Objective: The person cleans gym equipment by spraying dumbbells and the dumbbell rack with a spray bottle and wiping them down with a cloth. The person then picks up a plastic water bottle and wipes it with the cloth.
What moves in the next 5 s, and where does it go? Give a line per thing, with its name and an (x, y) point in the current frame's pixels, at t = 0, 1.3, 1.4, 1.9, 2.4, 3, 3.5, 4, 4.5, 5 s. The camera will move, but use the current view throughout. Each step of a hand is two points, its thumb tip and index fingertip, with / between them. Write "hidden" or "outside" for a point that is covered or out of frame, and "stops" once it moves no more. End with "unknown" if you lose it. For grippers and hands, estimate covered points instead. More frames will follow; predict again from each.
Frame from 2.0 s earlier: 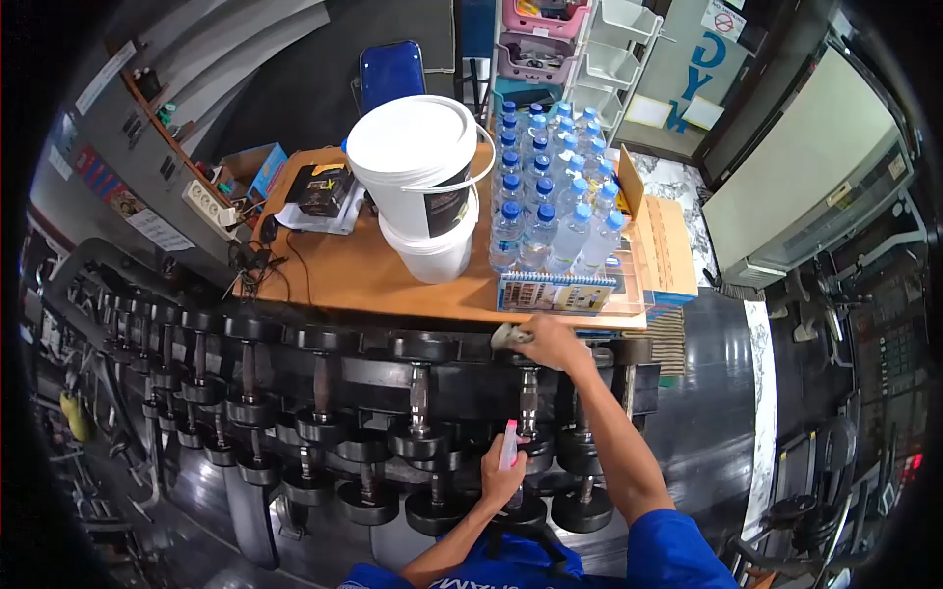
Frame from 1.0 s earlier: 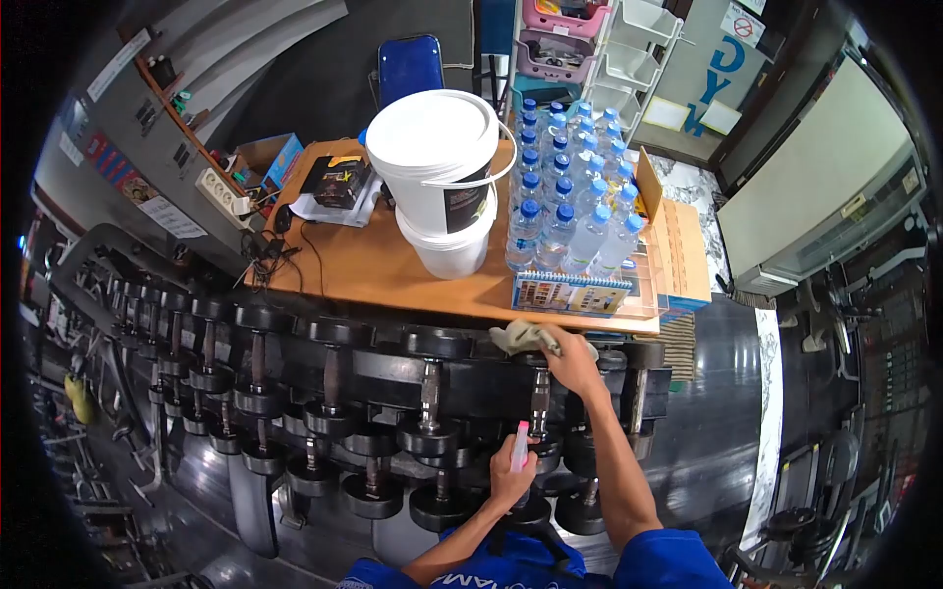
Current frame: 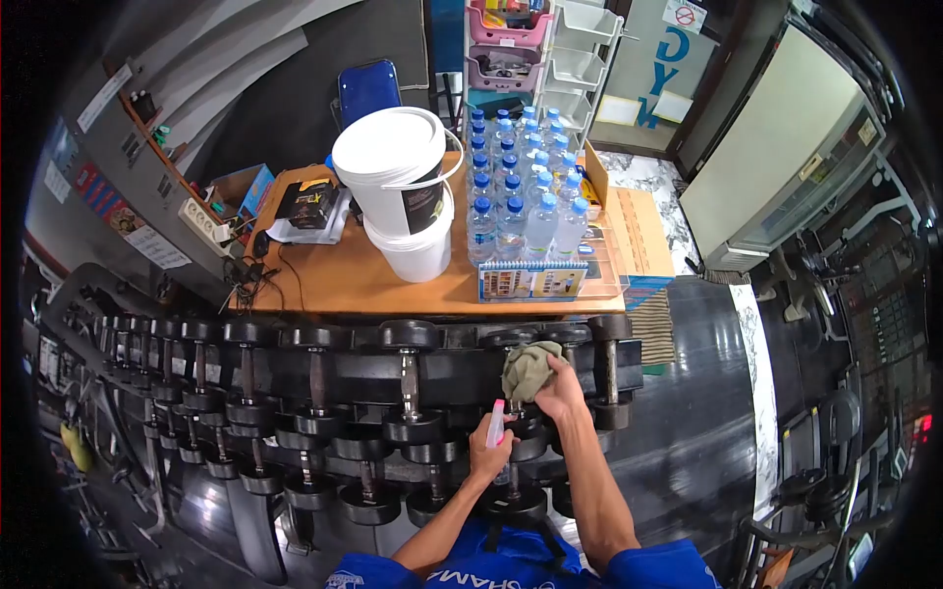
spray bottle with pink nozzle: (495, 426) (493, 441) (495, 438) (486, 435) (466, 459) (481, 469) (485, 470) (465, 484) (452, 507) (444, 531)
olive-grey cleaning cloth: (530, 371) (591, 398) (592, 403) (534, 370) (507, 394) (492, 404) (539, 394) (520, 415) (519, 466) (504, 445)
left hand: (509, 429)/(508, 417) (502, 443)/(499, 440) (503, 440)/(500, 436) (498, 434)/(497, 431) (481, 458)/(480, 452) (487, 454)/(481, 432) (495, 455)/(490, 442) (472, 468)/(462, 449) (455, 492)/(447, 478) (449, 518)/(440, 504)
right hand: (549, 354)/(533, 347) (614, 401)/(611, 389) (617, 405)/(612, 394) (527, 395)/(534, 364) (516, 384)/(516, 373) (504, 397)/(506, 386) (525, 410)/(530, 397) (510, 451)/(495, 428) (520, 486)/(518, 472) (532, 424)/(520, 416)

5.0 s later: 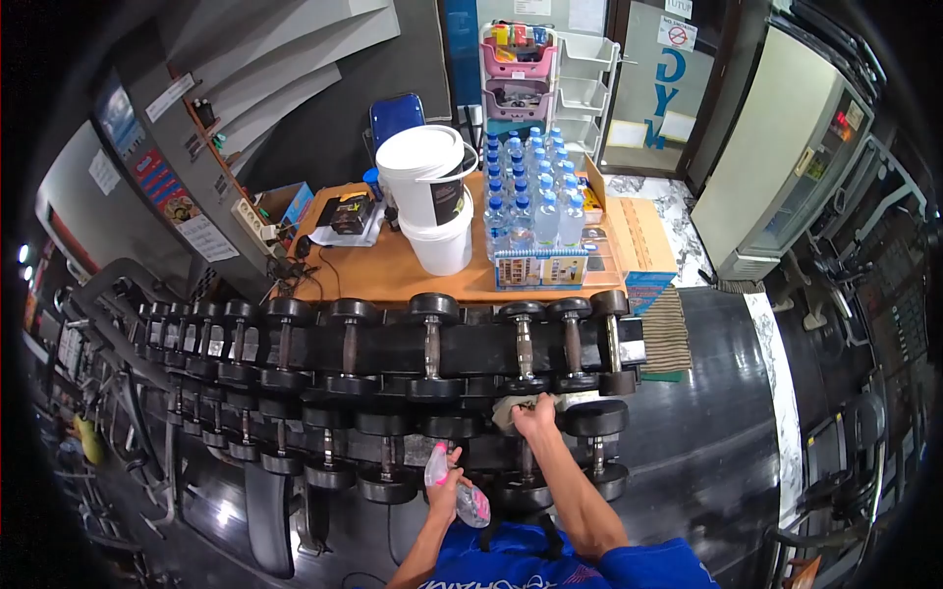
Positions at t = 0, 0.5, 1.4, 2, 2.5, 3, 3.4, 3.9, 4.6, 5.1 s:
spray bottle with pink nozzle: (454, 483) (457, 472) (475, 463) (480, 466) (510, 455) (507, 454) (499, 471) (487, 479) stops
olive-grey cleaning cloth: (516, 411) (489, 434) (534, 375) (534, 432) (599, 451) (589, 445) (538, 419) (505, 417) (527, 413) (502, 414)
left hand: (460, 470)/(453, 455) (473, 472)/(470, 460) (492, 461)/(489, 450) (495, 465)/(497, 462) (515, 459)/(513, 455) (512, 461)/(509, 457) (506, 473)/(505, 468) (496, 482)/(495, 477) stops
right hand: (541, 391)/(530, 383) (510, 421)/(496, 416) (533, 410)/(531, 375) (551, 436)/(548, 431) (614, 452)/(611, 446) (596, 446)/(599, 438) (526, 440)/(526, 420) (490, 439)/(487, 432) (509, 433)/(499, 421) (519, 436)/(508, 428)

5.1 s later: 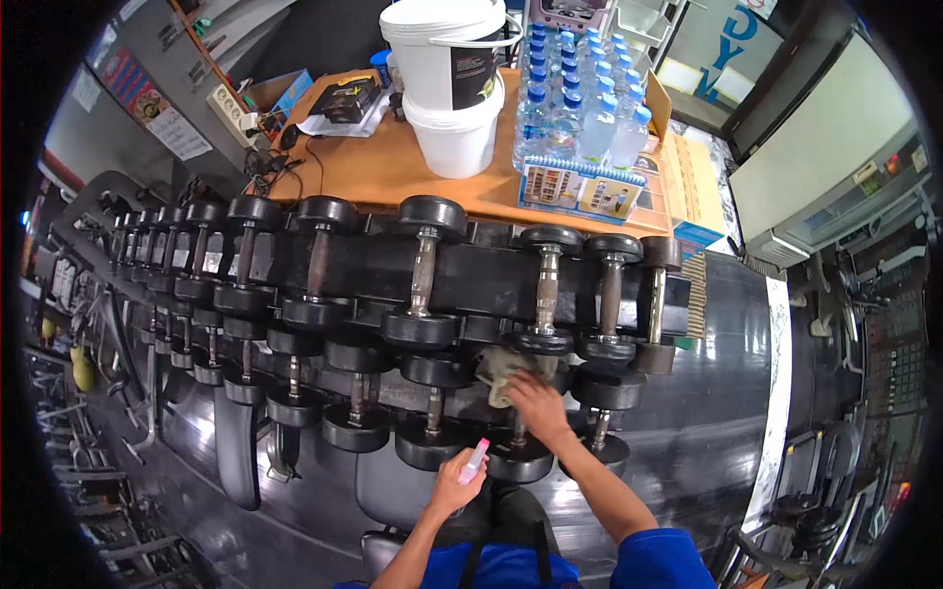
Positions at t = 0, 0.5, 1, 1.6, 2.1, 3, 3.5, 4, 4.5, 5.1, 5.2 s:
spray bottle with pink nozzle: (473, 464) (463, 463) (487, 457) (499, 459) (476, 469) (465, 481) (458, 490) (461, 489) (466, 493) (470, 502) (467, 504)
olive-grey cleaning cloth: (504, 371) hidden hidden (491, 369) (555, 431) (546, 413) (478, 405) (492, 404) (569, 405) (524, 430) (520, 433)
left hand: (484, 467)/(484, 459) (475, 466)/(475, 458) (500, 460)/(502, 452) (509, 464)/(513, 452) (487, 475)/(491, 463) (477, 487)/(481, 475) (472, 494)/(477, 487) (473, 493)/(478, 486) (474, 500)/(479, 493) (478, 509)/(483, 500) (477, 510)/(482, 502)
right hand: (521, 403)/(508, 390) (549, 352)/(549, 346) (557, 355)/(561, 351) (507, 384)/(495, 373) (561, 441)/(563, 430) (559, 418)/(551, 408) (501, 395)/(492, 388) (521, 401)/(512, 395) (544, 424)/(559, 411) (539, 455)/(529, 441) (531, 446)/(530, 434)

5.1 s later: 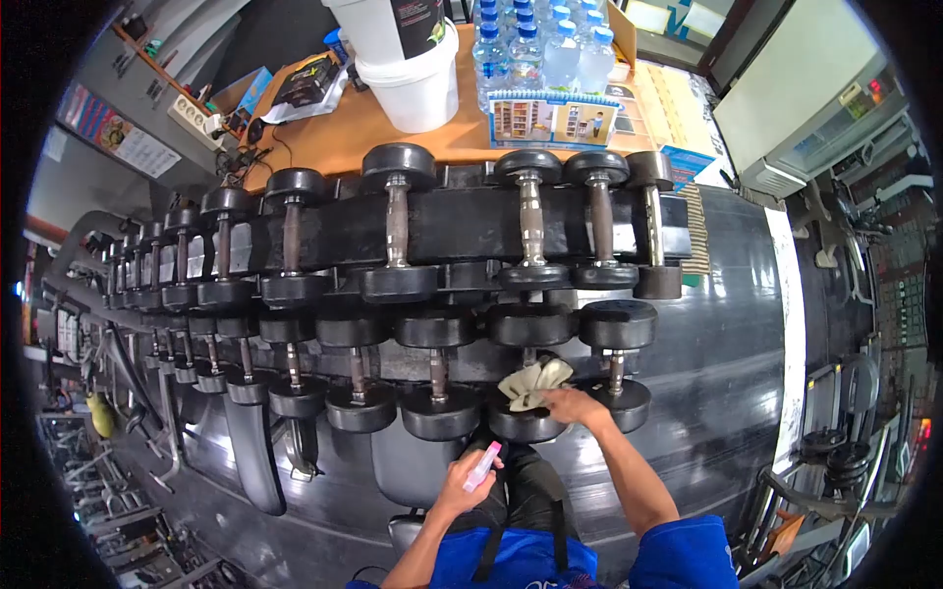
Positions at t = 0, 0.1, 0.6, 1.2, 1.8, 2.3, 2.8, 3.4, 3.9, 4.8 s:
spray bottle with pink nozzle: (482, 467) (479, 470) (476, 477) (473, 489) (477, 528) (486, 524) (487, 506) (506, 490) (495, 508) (490, 517)
olive-grey cleaning cloth: (533, 383) (529, 386) (514, 383) (575, 383) (542, 394) (538, 407) (557, 399) (618, 454) (528, 422) (555, 431)
left hand: (492, 474)/(496, 464) (491, 475)/(496, 465) (489, 482)/(492, 474) (486, 491)/(489, 482) (488, 532)/(491, 524) (496, 530)/(499, 522) (496, 510)/(498, 505) (512, 498)/(505, 492) (503, 512)/(501, 506) (499, 522)/(500, 514)
right hand: (553, 408)/(541, 394) (542, 398)/(540, 385) (482, 401)/(495, 400) (541, 385)/(547, 385) (492, 385)/(499, 378) (529, 405)/(526, 399) (561, 403)/(562, 394) (629, 453)/(630, 441) (499, 444)/(488, 434) (573, 416)/(574, 409)

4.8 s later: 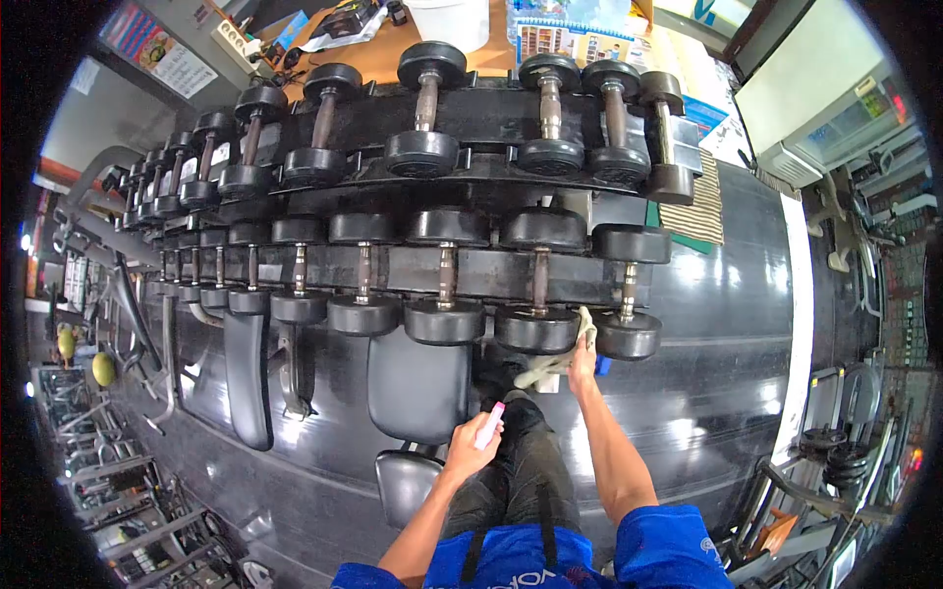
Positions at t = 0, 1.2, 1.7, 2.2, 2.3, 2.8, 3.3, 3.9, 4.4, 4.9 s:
spray bottle with pink nozzle: (488, 427) (492, 437) (475, 434) (475, 438) (472, 443) (454, 474) (487, 526) (527, 514) (658, 449) (703, 334)
olive-grey cleaning cloth: (563, 353) (556, 376) (538, 366) (523, 353) (519, 356) (577, 375) (653, 478) (725, 473) (780, 381) (780, 319)
left hand: (498, 433)/(499, 424) (501, 442)/(503, 434) (484, 439)/(486, 431) (488, 443)/(490, 433) (483, 448)/(485, 439) (468, 484)/(472, 475) (505, 534)/(511, 525) (548, 523)/(555, 513) (681, 447)/(677, 441) (728, 320)/(719, 298)
right hand: (583, 336)/(584, 332) (558, 373)/(560, 365) (556, 359)/(549, 353) (520, 339)/(509, 332) (520, 341)/(508, 334) (609, 376)/(594, 363) (700, 480)/(674, 450) (755, 489)/(752, 445) (808, 380)/(784, 353) (805, 316)/(779, 298)

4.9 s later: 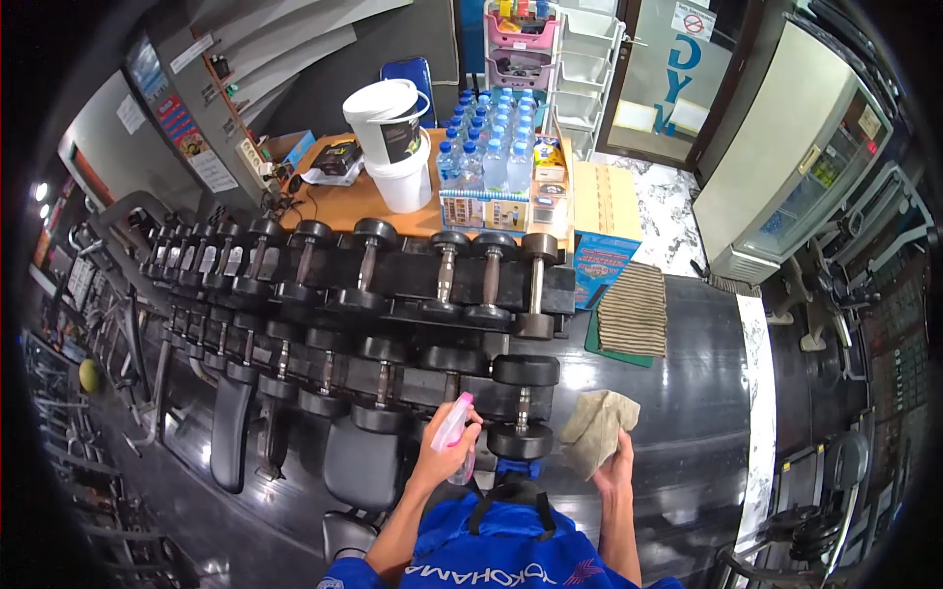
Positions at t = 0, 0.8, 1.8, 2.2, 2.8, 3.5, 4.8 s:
spray bottle with pink nozzle: (455, 431) (455, 265) (452, 312) (451, 312) (459, 322) (452, 321) (421, 330)
olive-grey cleaning cloth: (597, 430) (552, 300) (469, 224) (486, 238) (493, 242) (512, 263) (460, 264)
left hand: (478, 426)/(473, 413) (476, 254)/(473, 250) (468, 311)/(479, 296) (469, 313)/(479, 291) (470, 324)/(478, 294) (464, 326)/(473, 295) (434, 336)/(444, 316)
right hand: (622, 428)/(602, 413) (569, 296)/(564, 290) (478, 226)/(485, 222) (486, 230)/(493, 232) (492, 231)/(489, 228) (526, 257)/(526, 252) (479, 249)/(470, 248)

